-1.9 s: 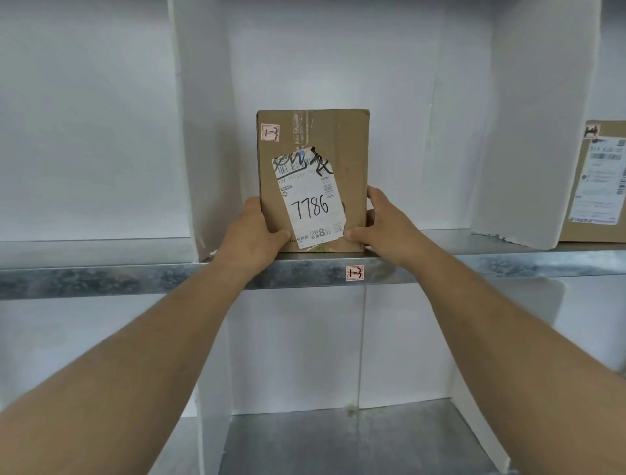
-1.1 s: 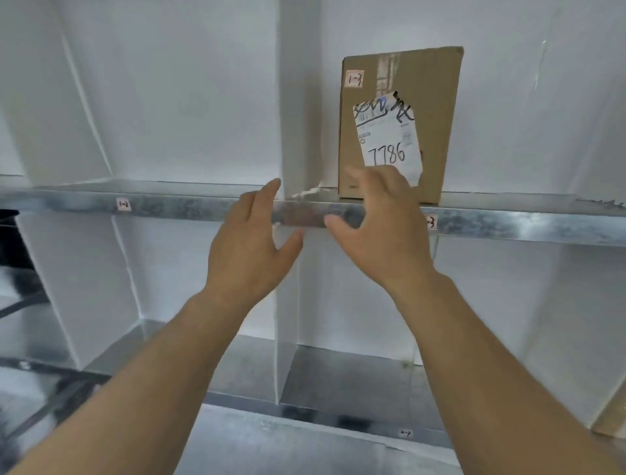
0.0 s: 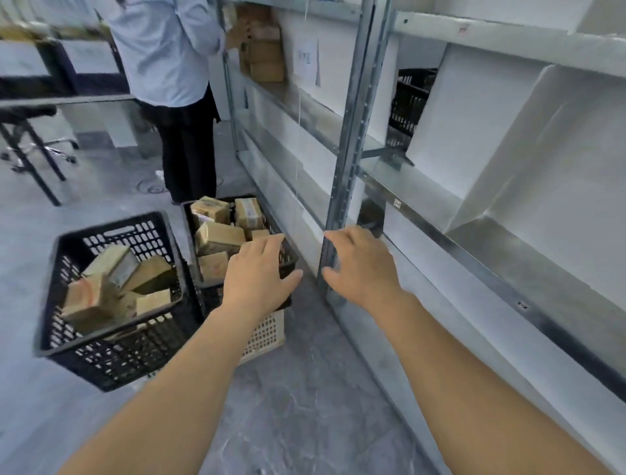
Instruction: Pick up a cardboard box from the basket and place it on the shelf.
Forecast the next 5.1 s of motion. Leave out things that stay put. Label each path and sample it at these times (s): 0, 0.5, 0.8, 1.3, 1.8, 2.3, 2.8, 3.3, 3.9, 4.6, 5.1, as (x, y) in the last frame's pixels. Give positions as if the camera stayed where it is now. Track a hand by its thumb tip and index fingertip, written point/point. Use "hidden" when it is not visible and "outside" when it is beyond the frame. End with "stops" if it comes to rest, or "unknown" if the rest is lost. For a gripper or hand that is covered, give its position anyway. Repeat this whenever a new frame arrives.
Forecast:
cardboard box with 1-1 sticker: (154, 304) (154, 304) (154, 304) (154, 304) (146, 303) (148, 308) (100, 235) (78, 181) (94, 150) (87, 145) (63, 159)
left hand: (301, 266)/(281, 230) (167, 256)/(144, 232) (133, 255)/(111, 239) (119, 265)/(100, 260) (137, 298)/(124, 293) (138, 292)/(129, 296) (76, 218)/(82, 236) (61, 186)/(69, 200) (53, 145)/(74, 169) (67, 138)/(46, 113) (31, 136)/(67, 107)
right hand: (324, 265)/(326, 230) (189, 246)/(188, 217) (159, 237)/(153, 214) (149, 245)/(145, 232) (148, 297)/(161, 278) (151, 305)/(166, 295) (110, 249)/(111, 224) (106, 185)/(106, 173) (112, 160)/(114, 163) (124, 166)/(138, 129) (105, 174)/(96, 133)

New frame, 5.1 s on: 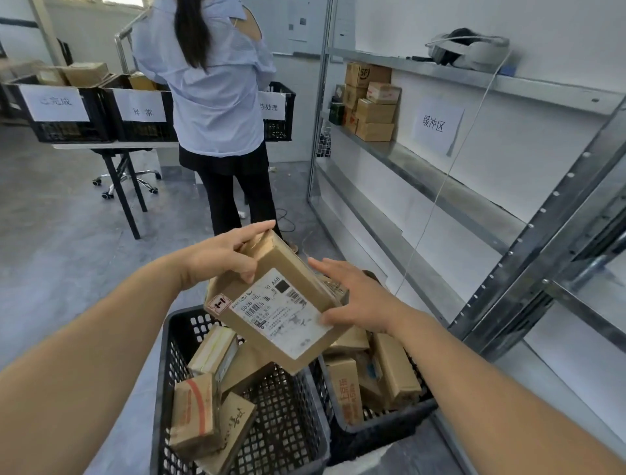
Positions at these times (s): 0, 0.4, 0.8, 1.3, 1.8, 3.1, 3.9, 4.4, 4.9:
cardboard box with 1-1 sticker: (277, 302) (287, 311) (390, 295) outside outside outside outside outside outside
left hand: (256, 278)/(284, 223) (271, 269)/(313, 227) (352, 301)/(355, 243) outside/(597, 370) outside outside outside outside (532, 220)/(513, 201)
right hand: (318, 319)/(306, 254) (326, 344)/(322, 267) (414, 343)/(430, 272) outside outside outside outside outside (552, 229)/(554, 209)

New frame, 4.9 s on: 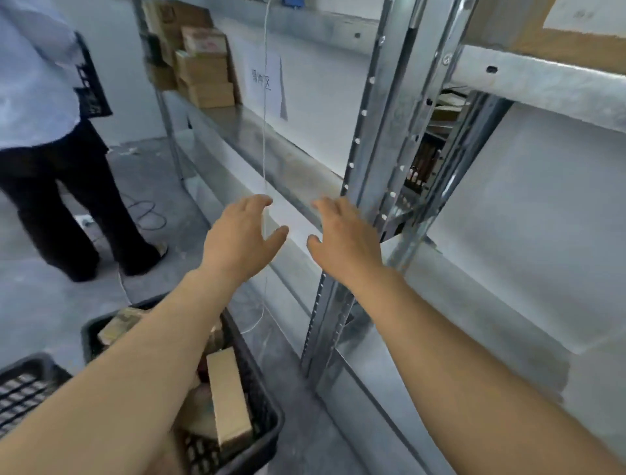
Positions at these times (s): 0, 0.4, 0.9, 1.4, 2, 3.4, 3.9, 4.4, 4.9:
left hand: (285, 222)/(267, 194) (182, 303)/(161, 279) outside outside outside outside outside outside outside
right hand: (311, 229)/(315, 199) (228, 295)/(223, 262) (56, 396)/(56, 349) outside outside outside outside outside outside

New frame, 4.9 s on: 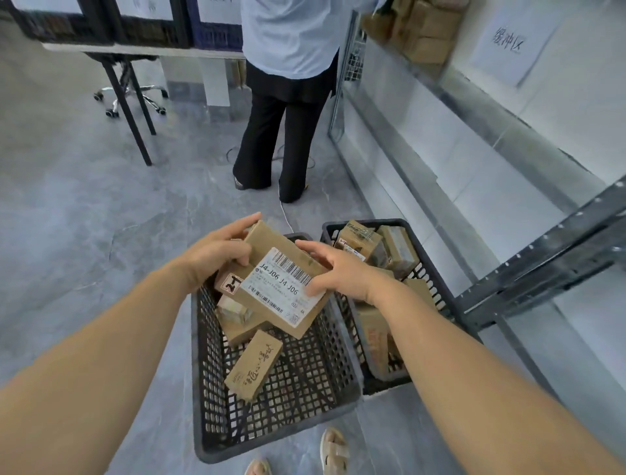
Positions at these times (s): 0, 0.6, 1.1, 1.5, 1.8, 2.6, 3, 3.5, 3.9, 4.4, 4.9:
red-striped cardboard box with 2-1 sticker: (276, 278) (424, 247) outside outside hidden outside outside outside outside outside outside
left hand: (248, 259)/(267, 216) (405, 271)/(377, 214) outside outside unknown
right hand: (305, 292)/(293, 245) (437, 288)/(440, 225) outside outside unknown

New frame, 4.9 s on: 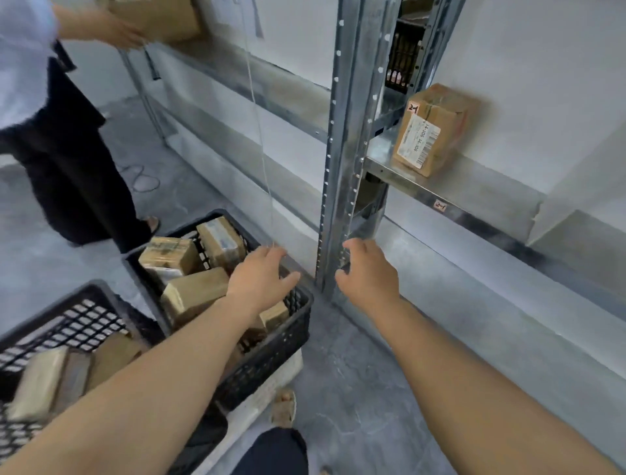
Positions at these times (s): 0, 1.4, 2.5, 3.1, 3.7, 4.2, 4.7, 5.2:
yellow-taped cardboard box with 1-2 sticker: (49, 384) (49, 384) (45, 384) outside outside outside outside (83, 240)
left hand: (299, 269)/(285, 246) outside (47, 405)/(15, 388) outside outside outside outside (43, 296)/(67, 231)
right hand: (341, 267)/(347, 243) outside (90, 371)/(88, 357) outside/(9, 339) outside outside outside (97, 304)/(143, 239)

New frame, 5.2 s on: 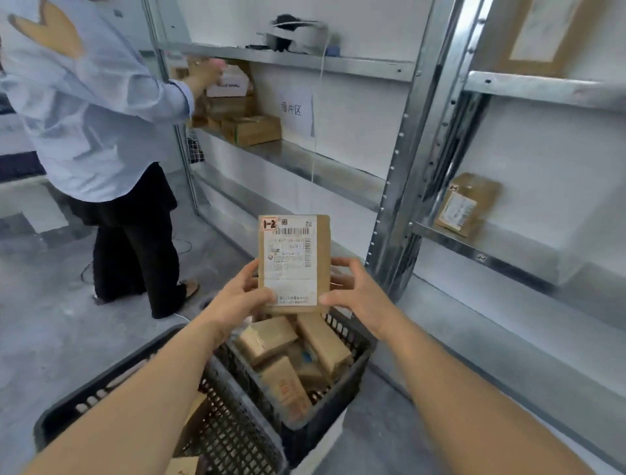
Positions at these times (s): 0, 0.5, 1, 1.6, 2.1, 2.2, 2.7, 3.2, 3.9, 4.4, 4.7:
yellow-taped cardboard box with 1-2 sticker: (294, 263) (473, 225) outside outside outside outside outside outside outside hidden hidden
left hand: (279, 298)/(274, 259) (456, 253)/(446, 221) (583, 219)/(594, 186) outside outside outside outside outside outside (476, 277)/(448, 252) (411, 311)/(379, 287)
right hand: (317, 304)/(325, 265) (492, 268)/(502, 224) outside outside outside outside outside outside outside (510, 269)/(496, 241) (446, 300)/(430, 269)

